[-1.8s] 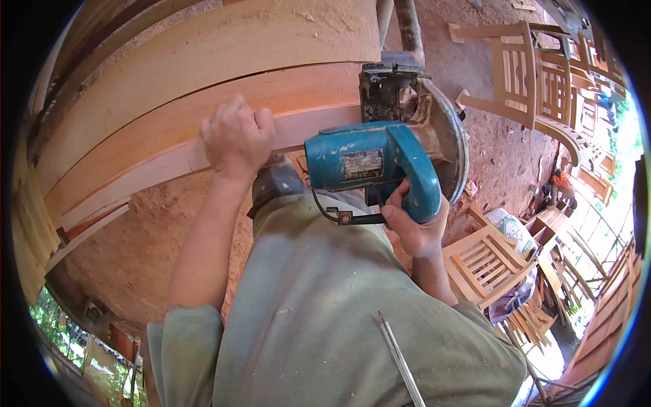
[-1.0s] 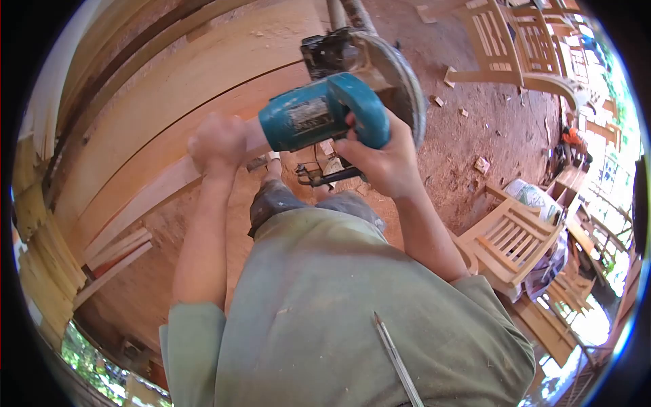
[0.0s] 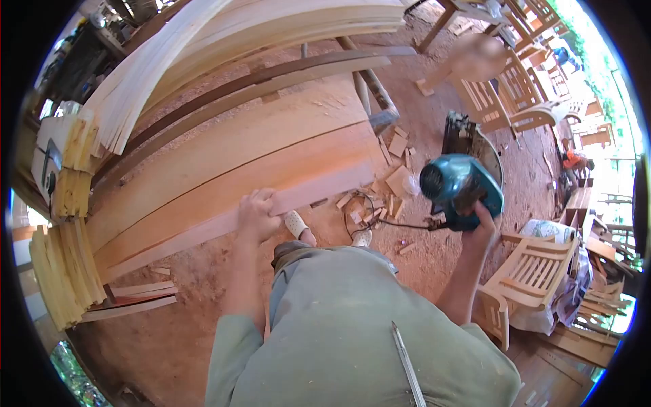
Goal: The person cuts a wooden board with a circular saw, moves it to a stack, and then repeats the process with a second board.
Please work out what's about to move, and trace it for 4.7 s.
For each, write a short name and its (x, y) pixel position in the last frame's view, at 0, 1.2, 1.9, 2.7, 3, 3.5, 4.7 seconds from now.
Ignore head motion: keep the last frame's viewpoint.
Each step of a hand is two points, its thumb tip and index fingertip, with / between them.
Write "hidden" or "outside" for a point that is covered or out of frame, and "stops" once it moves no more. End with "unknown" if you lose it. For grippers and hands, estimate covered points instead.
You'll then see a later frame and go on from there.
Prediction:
teal circular saw: (463, 181) (327, 100) stops
long pale wooden board: (244, 216) (193, 242) (215, 333) (150, 361) (128, 349) (110, 329) (105, 310)
left hand: (280, 213)/(277, 204) (154, 244)/(154, 255) (193, 330)/(196, 340) (153, 340)/(155, 335) (137, 328)/(137, 323) (122, 326)/(130, 322) (110, 316)/(111, 318)
right hand: (477, 203)/(479, 192) (344, 186)/(338, 193) (332, 267)/(325, 261) (128, 390)/(107, 368) (114, 376)/(97, 367) (98, 340)/(87, 332) (246, 348)/(251, 344)

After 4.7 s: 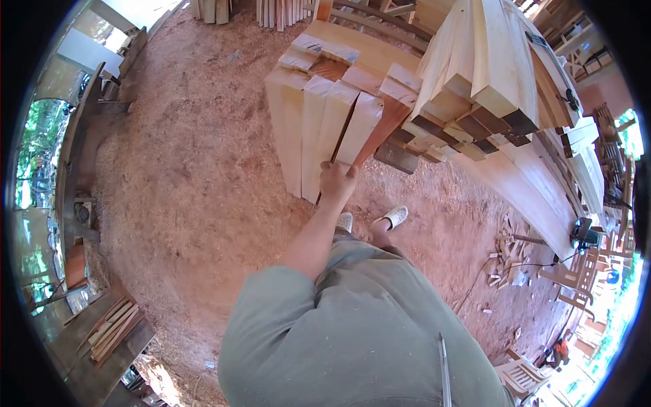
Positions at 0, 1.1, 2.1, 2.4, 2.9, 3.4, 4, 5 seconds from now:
long pale wooden board: (348, 151) (353, 169) (331, 149) (315, 154) (329, 150) (346, 148) (367, 158) hidden
left hand: (353, 166)/(338, 167) (336, 179)/(326, 168) (311, 160)/(301, 149) (303, 168)/(291, 151) (308, 174)/(302, 154) (321, 167)/(313, 146) (331, 155)/(311, 151) (560, 177)/(552, 180)
right hand: (431, 310)/(433, 308) (446, 277)/(446, 277) (453, 270)/(452, 270) (453, 273)/(453, 274) (455, 271)/(454, 273) (447, 279)/(446, 279) (442, 297)/(441, 298) (474, 313)/(471, 314)

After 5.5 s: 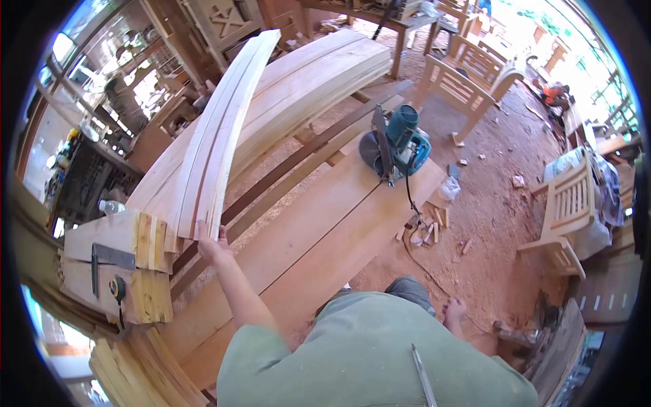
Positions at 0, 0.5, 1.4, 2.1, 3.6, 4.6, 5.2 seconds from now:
teal circular saw: (395, 146) (395, 146) (399, 138) (515, 202) (468, 166) stops
long pale wooden board: (232, 122) (281, 173) (283, 137) (405, 191) (397, 195) (402, 196) (403, 196)
left hand: (198, 221)/(202, 220) (269, 323)/(270, 315) (282, 193)/(260, 201) (366, 248)/(357, 231) (390, 182)/(385, 195) stops
right hand: (450, 299)/(450, 295) (428, 150)/(423, 151) (421, 140)/(413, 136) (514, 209)/(512, 204) (479, 185)/(477, 178) stops

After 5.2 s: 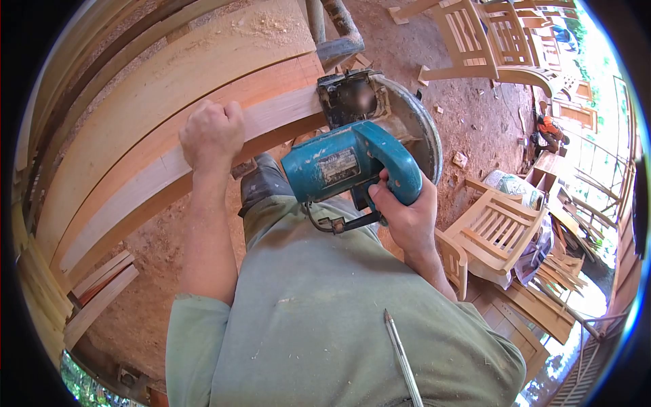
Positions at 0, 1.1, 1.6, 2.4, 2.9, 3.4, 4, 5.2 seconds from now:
teal circular saw: (366, 153) (365, 149) (363, 144) (361, 144) (363, 143) (360, 141) stops

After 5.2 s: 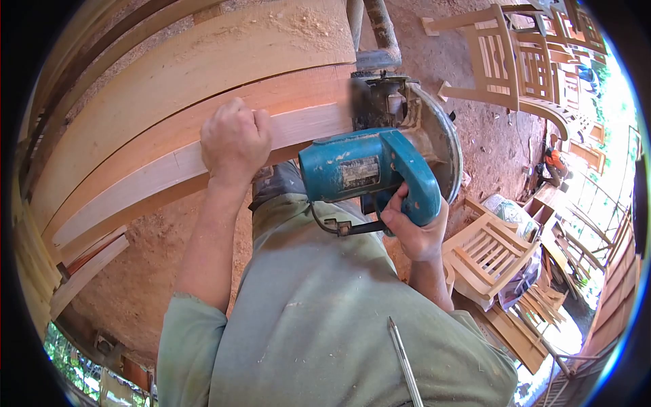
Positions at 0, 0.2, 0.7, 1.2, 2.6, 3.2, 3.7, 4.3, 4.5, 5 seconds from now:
teal circular saw: (389, 160) (388, 158) (387, 156) (388, 155) (388, 157) (388, 148) (386, 120) (435, 257) (442, 278) (450, 266)
long pale wooden board: (190, 161) (191, 161) (191, 160) (190, 162) (194, 169) (192, 170) (187, 163) (196, 137) (195, 141) (163, 223)
left hand: (255, 108)/(245, 123) (256, 107)/(245, 121) (255, 105)/(244, 119) (255, 108)/(245, 122) (255, 119)/(248, 130) (256, 120)/(248, 132) (247, 109)/(241, 123) (101, 176)/(111, 188) (105, 176)/(110, 198) (90, 254)/(91, 234)
right hand: (383, 214)/(399, 194) (383, 213)/(399, 193) (384, 213)/(400, 192) (384, 212)/(399, 192) (385, 220)/(398, 198) (387, 208)/(400, 187) (383, 171)/(386, 137) (447, 270)/(447, 258) (460, 286)/(456, 280) (466, 264)/(460, 269)

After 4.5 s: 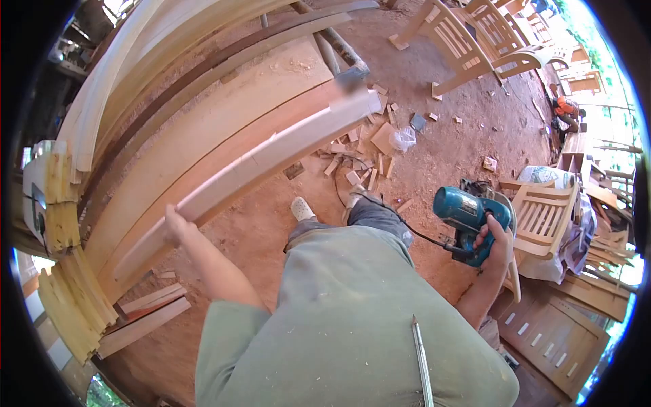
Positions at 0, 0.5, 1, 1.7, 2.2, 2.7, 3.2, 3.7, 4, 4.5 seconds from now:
teal circular saw: (473, 217) (481, 211) (483, 198) (467, 198) (400, 141) (387, 143) stops
long pale wooden board: (239, 175) (221, 227) (246, 122) (246, 165) (240, 175) (240, 167) (242, 170) stops
left hand: (167, 205)/(171, 229) (156, 242)/(156, 239) (252, 185)/(230, 178) (253, 181)/(228, 174) (286, 117)/(273, 139) (279, 120)/(273, 133) (280, 125)/(272, 137) stops
right hand: (491, 215)/(487, 214) (495, 202)/(492, 210) (491, 192)/(488, 194) (472, 208)/(473, 200) (410, 160)/(411, 148) (397, 167)/(399, 156) stops

